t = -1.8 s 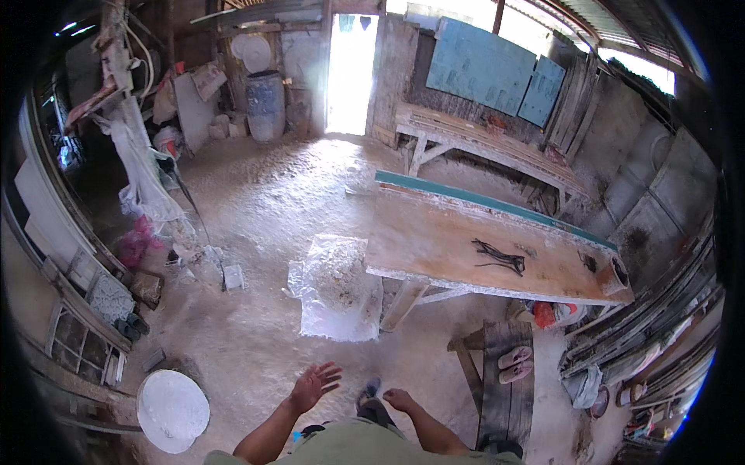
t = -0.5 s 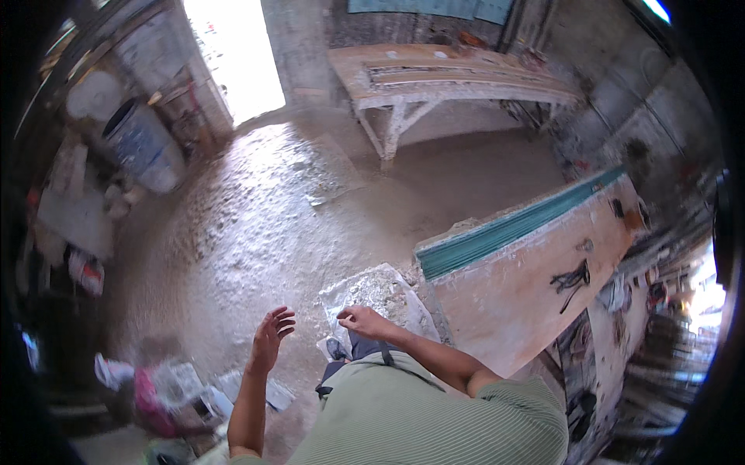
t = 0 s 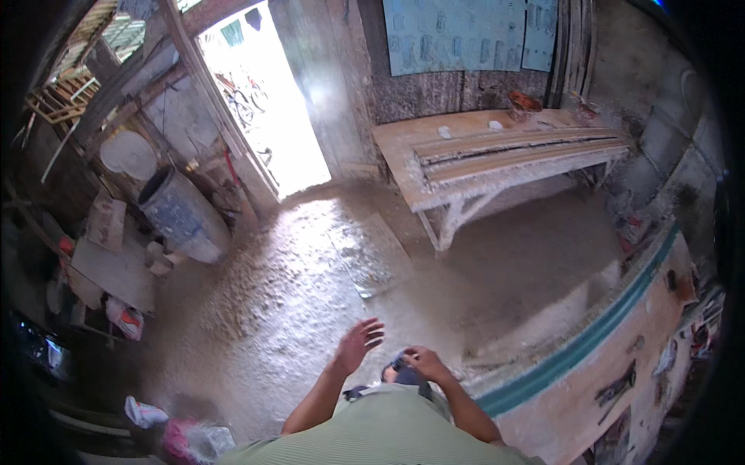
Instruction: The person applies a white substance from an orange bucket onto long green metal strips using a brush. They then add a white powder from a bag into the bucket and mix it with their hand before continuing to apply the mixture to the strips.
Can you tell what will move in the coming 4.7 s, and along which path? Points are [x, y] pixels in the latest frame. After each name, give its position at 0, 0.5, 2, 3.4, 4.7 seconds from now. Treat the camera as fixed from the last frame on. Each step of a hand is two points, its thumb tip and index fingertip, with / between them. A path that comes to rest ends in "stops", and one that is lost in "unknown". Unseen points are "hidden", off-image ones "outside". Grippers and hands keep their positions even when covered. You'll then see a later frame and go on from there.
paintbrush with yellow bristles: hidden hidden [650, 276] [688, 233] [674, 277]
left hand: [360, 321]/[377, 318] [420, 214]/[432, 219] [613, 172]/[614, 179] [653, 194]/[653, 199] [633, 187]/[633, 194]
right hand: [406, 353]/[407, 349] [479, 270]/[479, 269] [647, 277]/[648, 282] [682, 226]/[679, 227] [667, 269]/[662, 272]

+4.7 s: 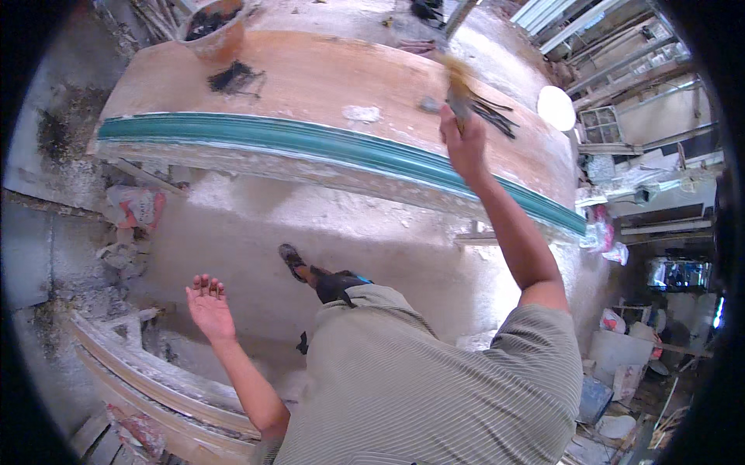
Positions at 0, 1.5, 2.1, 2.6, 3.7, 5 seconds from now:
paintbrush with yellow bristles: [459, 93] [595, 201] [522, 146] [360, 111] [154, 122] [156, 137]
left hand: [187, 290]/[198, 279] [484, 284]/[486, 276] [390, 321]/[396, 307] [237, 321]/[243, 306] [81, 166]/[87, 162] [89, 184]/[94, 182]
right hand: [442, 116]/[440, 127] [603, 215]/[603, 215] [532, 162]/[537, 168] [355, 118]/[366, 123] [158, 116]/[159, 114] [154, 142]/[155, 134]

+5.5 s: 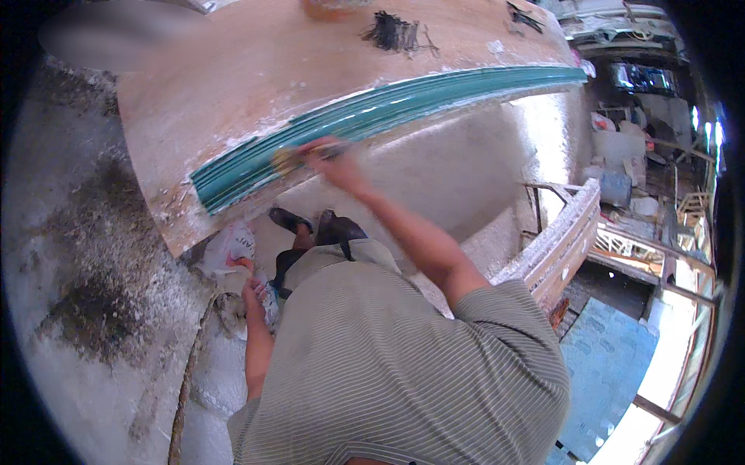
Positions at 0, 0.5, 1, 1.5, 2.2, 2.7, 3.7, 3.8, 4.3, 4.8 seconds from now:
paintbrush with yellow bristles: [300, 157] [411, 114] [454, 102] [477, 90] [498, 87] [550, 87] [569, 82] [550, 86] [581, 84] [583, 84]
left hand: [247, 277]/[254, 277] [241, 244]/[243, 243] [273, 227]/[273, 229] [364, 179]/[359, 182] [445, 151]/[436, 150] [452, 156]/[446, 158] [499, 122]/[493, 126] [507, 119]/[501, 121] [527, 124]/[522, 126] [540, 113]/[536, 115]
right hand: [307, 159]/[304, 151] [405, 125]/[402, 114] [461, 101]/[457, 97] [471, 99]/[470, 97] [501, 93]/[500, 88] [552, 89]/[551, 86] [570, 86]/[570, 85] [557, 87]/[554, 84] [580, 83]/[580, 82] [584, 83]/[583, 82]

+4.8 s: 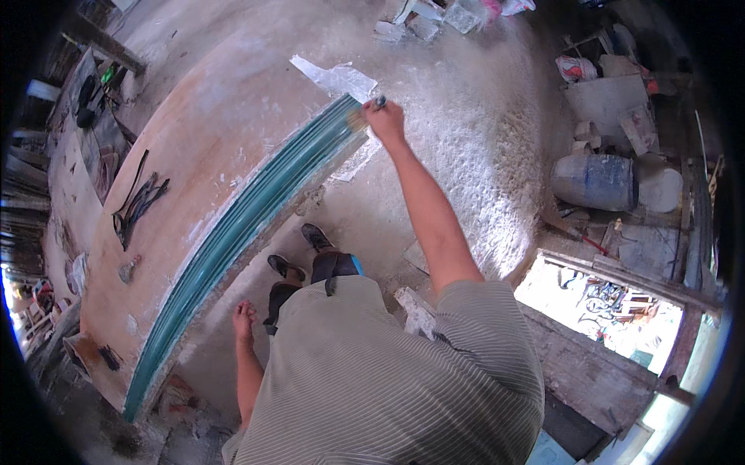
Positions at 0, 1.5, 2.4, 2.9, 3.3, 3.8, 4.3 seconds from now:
paintbrush with yellow bristles: [364, 114] [352, 180] [347, 103] [261, 189] [321, 125] [300, 153] [348, 102]
left hand: [247, 303]/[250, 303] [250, 283]/[254, 277] [251, 295]/[253, 293] [248, 289]/[251, 285] [243, 295]/[246, 291] [249, 300]/[250, 296] [247, 304]/[248, 301]
right hand: [364, 111]/[363, 109] [356, 182]/[359, 179] [344, 107]/[347, 106] [261, 181]/[263, 176] [318, 126]/[319, 124] [301, 146]/[303, 144] [350, 103]/[347, 97]

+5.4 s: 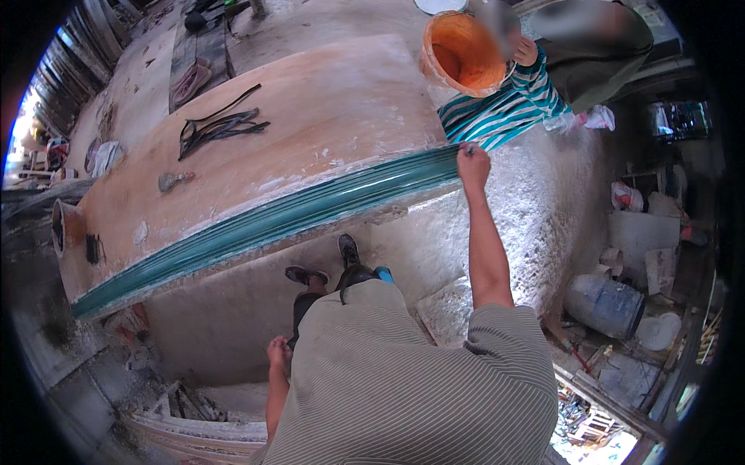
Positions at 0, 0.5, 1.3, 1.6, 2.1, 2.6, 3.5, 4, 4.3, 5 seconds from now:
paintbrush with yellow bristles: [468, 150] [303, 192] [369, 182] [416, 165] [487, 142] [388, 160] [238, 217] [165, 256] [128, 273] [169, 257]
left hand: [281, 334]/[283, 335] [272, 330]/[274, 329] [266, 314]/[268, 313] [273, 302]/[275, 302] [294, 311]/[296, 310] [302, 335]/[303, 334] [273, 365]/[275, 363] [244, 370]/[248, 369] [201, 356]/[206, 355] [182, 365]/[186, 363]
right hand: [463, 148]/[465, 145] [295, 192]/[304, 189] [375, 180]/[378, 177] [423, 162]/[426, 161] [486, 143]/[487, 135] [381, 161]/[388, 160] [234, 212]/[235, 207] [160, 253]/[161, 250] [125, 271]/[126, 269] [163, 254]/[170, 253]

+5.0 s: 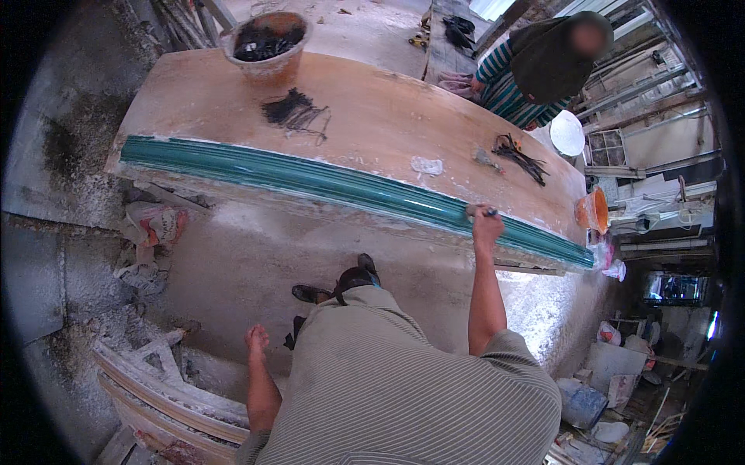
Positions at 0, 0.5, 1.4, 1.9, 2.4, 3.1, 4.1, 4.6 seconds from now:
paintbrush with yellow bristles: [478, 213] [303, 161] [138, 143] [257, 163] [112, 151] [169, 170] [346, 199] [263, 183]
left hand: [257, 324]/[258, 322] [255, 343]/[258, 342] [154, 281]/[157, 281] [134, 247]/[136, 250] [126, 219]/[128, 222] [125, 237]/[127, 240] [152, 218]/[156, 220] [202, 221]/[208, 221]
right hand: [478, 206]/[479, 210] [304, 157]/[305, 153] [140, 139]/[143, 139] [258, 159]/[264, 160] [114, 151]/[117, 148] [165, 180]/[166, 167] [358, 197]/[360, 204] [261, 187]/[263, 189]

